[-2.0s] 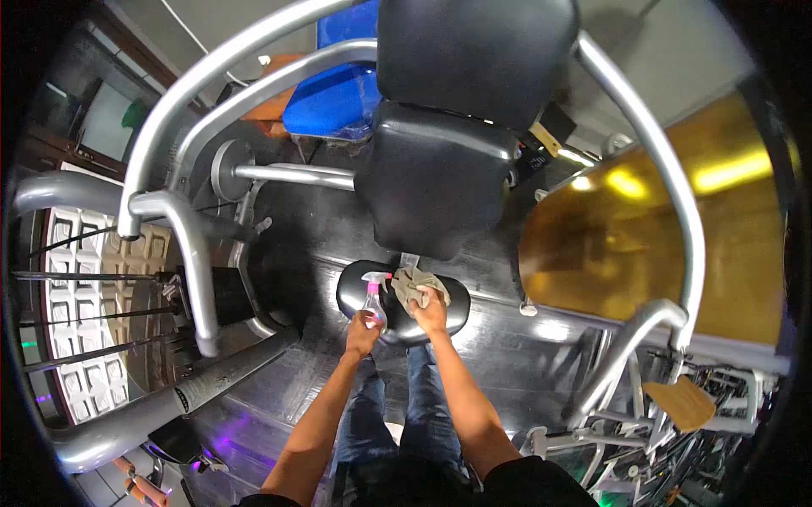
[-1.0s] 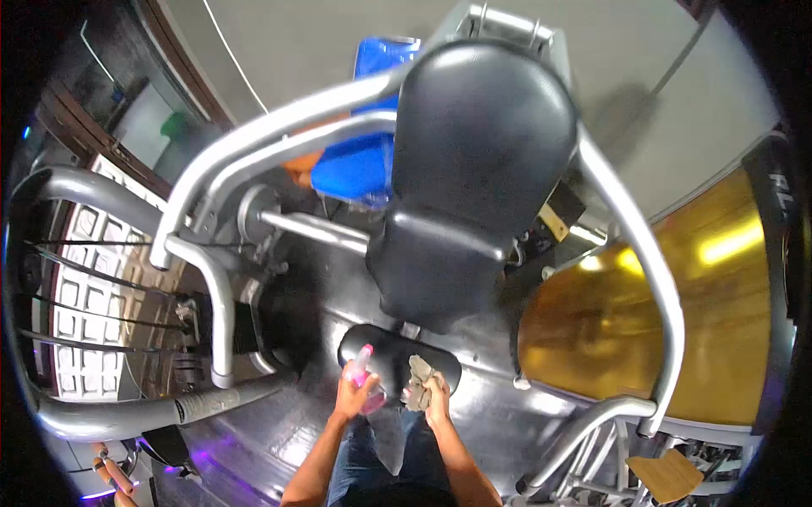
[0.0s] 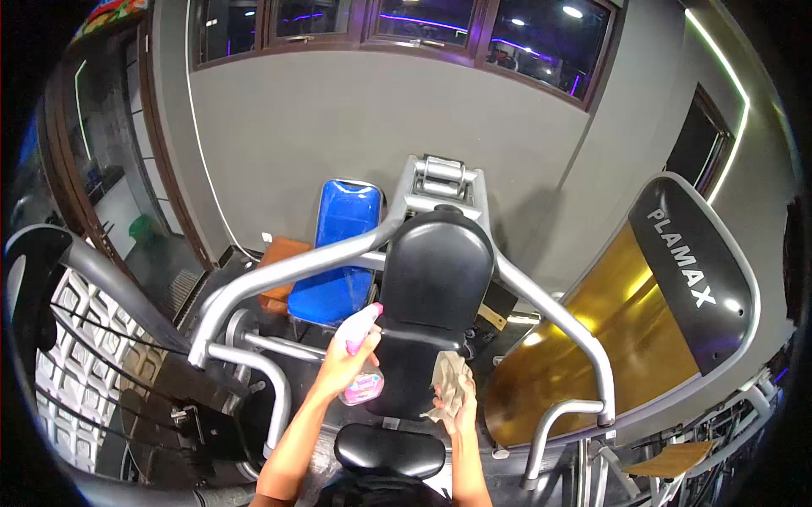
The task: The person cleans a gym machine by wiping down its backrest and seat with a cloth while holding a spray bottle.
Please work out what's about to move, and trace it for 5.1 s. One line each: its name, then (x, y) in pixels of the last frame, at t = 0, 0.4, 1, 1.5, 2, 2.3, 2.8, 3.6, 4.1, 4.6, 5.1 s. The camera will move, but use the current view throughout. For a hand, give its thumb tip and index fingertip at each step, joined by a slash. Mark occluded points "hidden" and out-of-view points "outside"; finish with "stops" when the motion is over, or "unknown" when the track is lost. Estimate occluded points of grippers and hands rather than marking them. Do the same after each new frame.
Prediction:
pink and clear spray bottle: (360, 361) (355, 284) (350, 270) (348, 264) (345, 262) (344, 262) (346, 261) (351, 272) (400, 282) (410, 281) (409, 279)
beige cleaning cloth: (447, 387) (443, 342) (445, 290) (429, 225) (403, 222) (424, 222) (432, 214) (422, 216) (406, 216) (463, 217) (433, 207)
left hand: (378, 331)/(376, 310) (379, 251)/(383, 240) (373, 237)/(376, 239) (370, 236)/(372, 239) (367, 235)/(366, 242) (366, 234)/(365, 245) (368, 237)/(366, 245) (376, 247)/(381, 247) (418, 252)/(419, 265) stops
right hand: (460, 376)/(453, 360) (453, 328)/(454, 322) (446, 279)/(455, 270) (430, 227)/(427, 208) (408, 223)/(403, 213) (394, 238)/(391, 233) (436, 215)/(437, 208) (413, 221)/(416, 213) (402, 221)/(404, 210) (455, 224)/(457, 212) (432, 209)/(433, 201)

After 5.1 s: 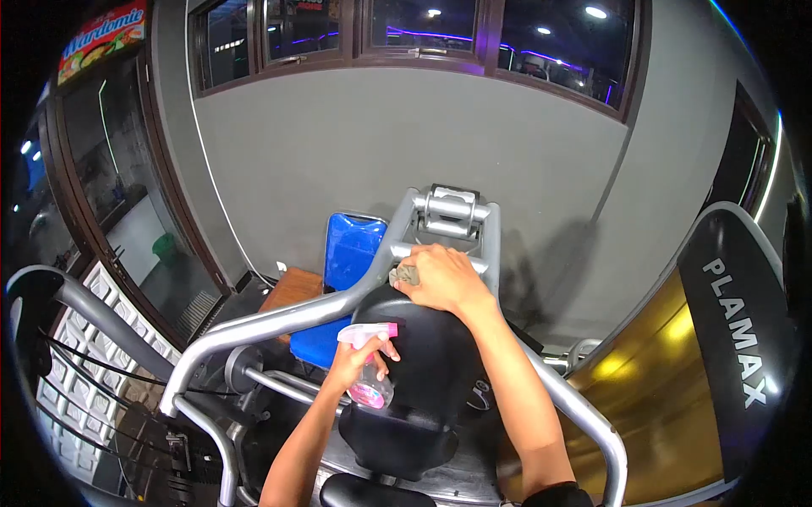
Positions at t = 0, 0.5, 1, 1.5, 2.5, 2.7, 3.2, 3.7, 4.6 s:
pink and clear spray bottle: (368, 369) (369, 368) (371, 368) (371, 366) (370, 367) (368, 368) (352, 380) (329, 386) (290, 362)
beige cleaning cloth: (405, 275) (465, 307) (466, 308) (466, 300) (492, 326) (491, 335) (490, 353) (467, 373) (462, 345)
left hand: (383, 333)/(389, 344) (380, 333)/(384, 349) (381, 333)/(386, 343) (381, 334)/(387, 348) (380, 333)/(385, 351) (383, 333)/(387, 350) (369, 348)/(377, 352) (345, 356)/(358, 356) (310, 348)/(314, 354)
right hand: (400, 279)/(407, 266) (453, 306)/(457, 291) (454, 309)/(462, 294) (455, 295)/(462, 284) (484, 318)/(494, 309) (481, 327)/(492, 316) (482, 345)/(497, 339) (459, 369)/(471, 358) (452, 333)/(467, 329)

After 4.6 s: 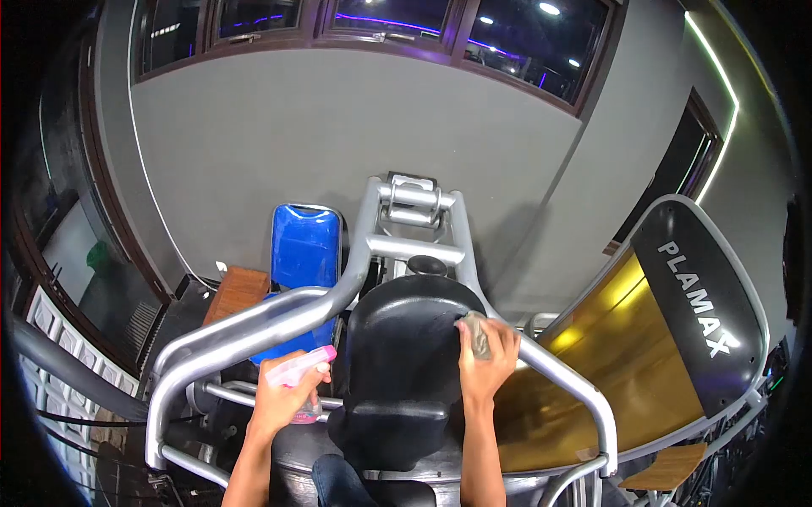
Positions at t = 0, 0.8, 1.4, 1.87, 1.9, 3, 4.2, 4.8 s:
pink and clear spray bottle: (302, 385) (297, 384) (305, 392) (288, 375) (286, 375) (269, 363) (295, 391) (317, 393)
beige cleaning cloth: (476, 335) (457, 317) (416, 344) (366, 350) (363, 355) (383, 326) (415, 356) (431, 354)
left hand: (324, 365)/(325, 370) (324, 367)/(315, 374) (337, 378)/(325, 384) (316, 359)/(306, 365) (315, 357)/(305, 364) (292, 340)/(286, 354) (325, 377)/(317, 384) (343, 378)/(339, 389)
right hand: (463, 324)/(478, 319) (447, 318)/(448, 296) (411, 348)/(404, 327) (368, 355)/(355, 335) (365, 361)/(351, 343) (344, 349)/(348, 347) (409, 358)/(407, 339) (422, 356)/(424, 336)

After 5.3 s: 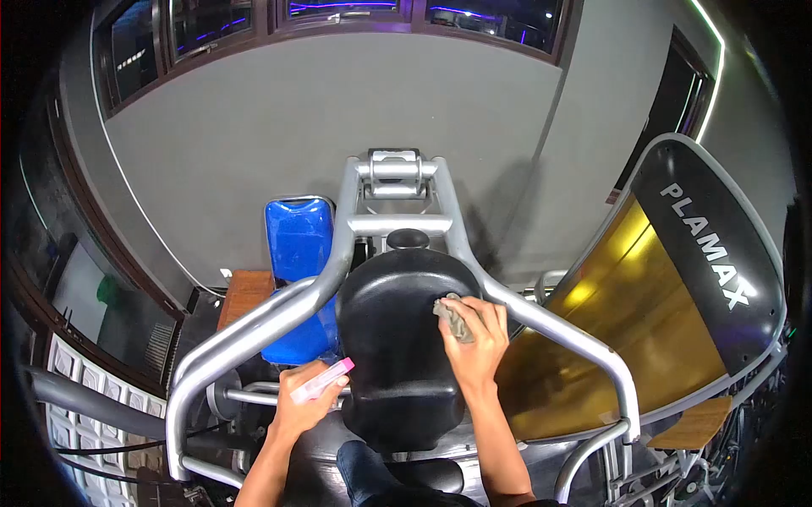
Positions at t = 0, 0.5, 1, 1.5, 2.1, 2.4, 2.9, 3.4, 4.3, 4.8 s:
pink and clear spray bottle: (318, 387) (326, 388) (376, 389) (394, 377) (394, 376) (396, 377) (398, 377) (398, 375) (396, 378) (393, 397)
beige cleaning cloth: (453, 319) (460, 334) (471, 354) (486, 323) (488, 282) (492, 331) (493, 296) (485, 341) (484, 335) (470, 362)
left hand: (342, 373)/(339, 380) (343, 373)/(344, 381) (395, 362)/(398, 368) (407, 354)/(410, 366) (404, 349)/(408, 364) (407, 346)/(410, 360) (406, 347)/(410, 362) (406, 348)/(409, 361) (409, 352)/(411, 356) (409, 360)/(411, 360)
right hand: (445, 318)/(447, 299) (449, 333)/(453, 313) (461, 349)/(467, 337) (471, 316)/(484, 303) (477, 275)/(487, 271) (484, 314)/(485, 313) (485, 290)/(490, 279) (482, 323)/(482, 318) (482, 320)/(485, 315) (462, 361)/(470, 348)

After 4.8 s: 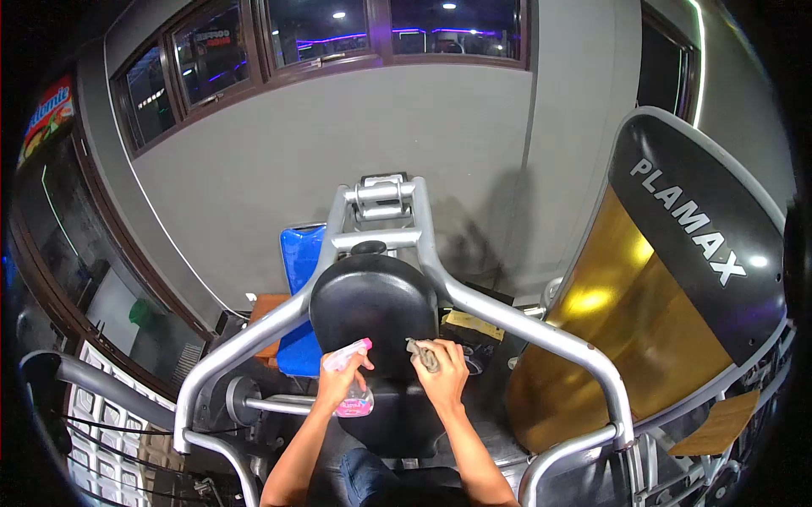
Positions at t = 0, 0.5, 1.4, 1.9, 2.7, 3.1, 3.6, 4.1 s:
pink and clear spray bottle: (350, 380) (329, 388) (302, 395) (297, 393) (293, 390) (290, 385) (282, 382) (254, 383)
beige cleaning cloth: (425, 355) (436, 355) (406, 335) (399, 350) (390, 333) (345, 360) (334, 363) (321, 348)
left hand: (363, 348)/(369, 350) (349, 361)/(351, 370) (317, 373)/(322, 378) (312, 372)/(317, 374) (305, 363)/(311, 363) (295, 354)/(303, 359) (294, 364)/(294, 371) (267, 369)/(264, 380)
right hand: (419, 354)/(423, 342) (431, 345)/(438, 335) (400, 330)/(402, 316) (394, 346)/(394, 334) (383, 330)/(384, 319) (344, 361)/(338, 348) (336, 366)/(326, 351) (326, 350)/(309, 337)

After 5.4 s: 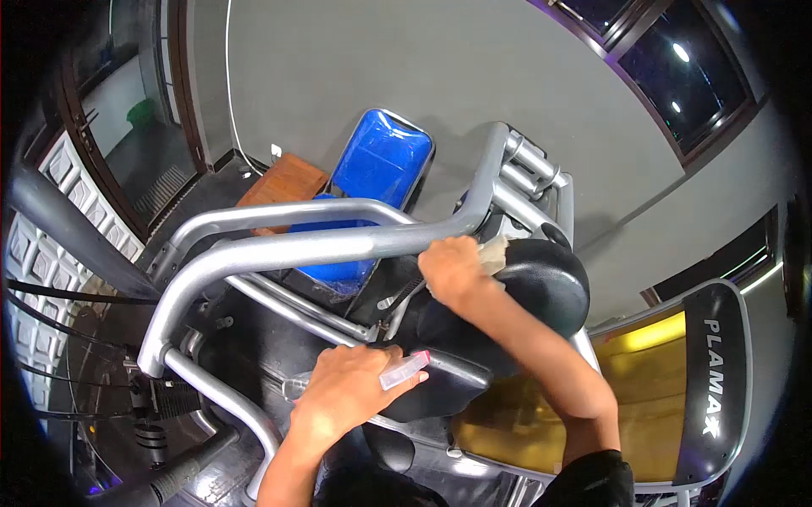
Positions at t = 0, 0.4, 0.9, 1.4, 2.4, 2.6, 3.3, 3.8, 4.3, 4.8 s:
pink and clear spray bottle: (381, 379) (378, 379) (403, 381) (401, 384) (414, 384) (422, 390) (431, 402) (432, 395) (475, 381) (492, 377)
beige cleaning cloth: (490, 256) (447, 302) (481, 338) (452, 349) (523, 359) (502, 346) (524, 358) (520, 374) (520, 368) (553, 365)
left hand: (424, 376)/(394, 364) (421, 379)/(384, 373) (441, 381)/(405, 381) (444, 389)/(408, 378) (456, 376)/(439, 365) (471, 379)/(443, 382) (479, 393)/(456, 391) (469, 377)/(458, 372) (502, 356)/(492, 361) (520, 357)/(511, 362)
right hand: (438, 267)/(434, 264) (409, 321)/(409, 317) (470, 339)/(479, 321) (450, 357)/(445, 338) (509, 353)/(526, 340) (491, 341)/(505, 327) (514, 352)/(530, 341) (510, 370)/(525, 361) (510, 362)/(527, 353) (550, 356)/(563, 351)

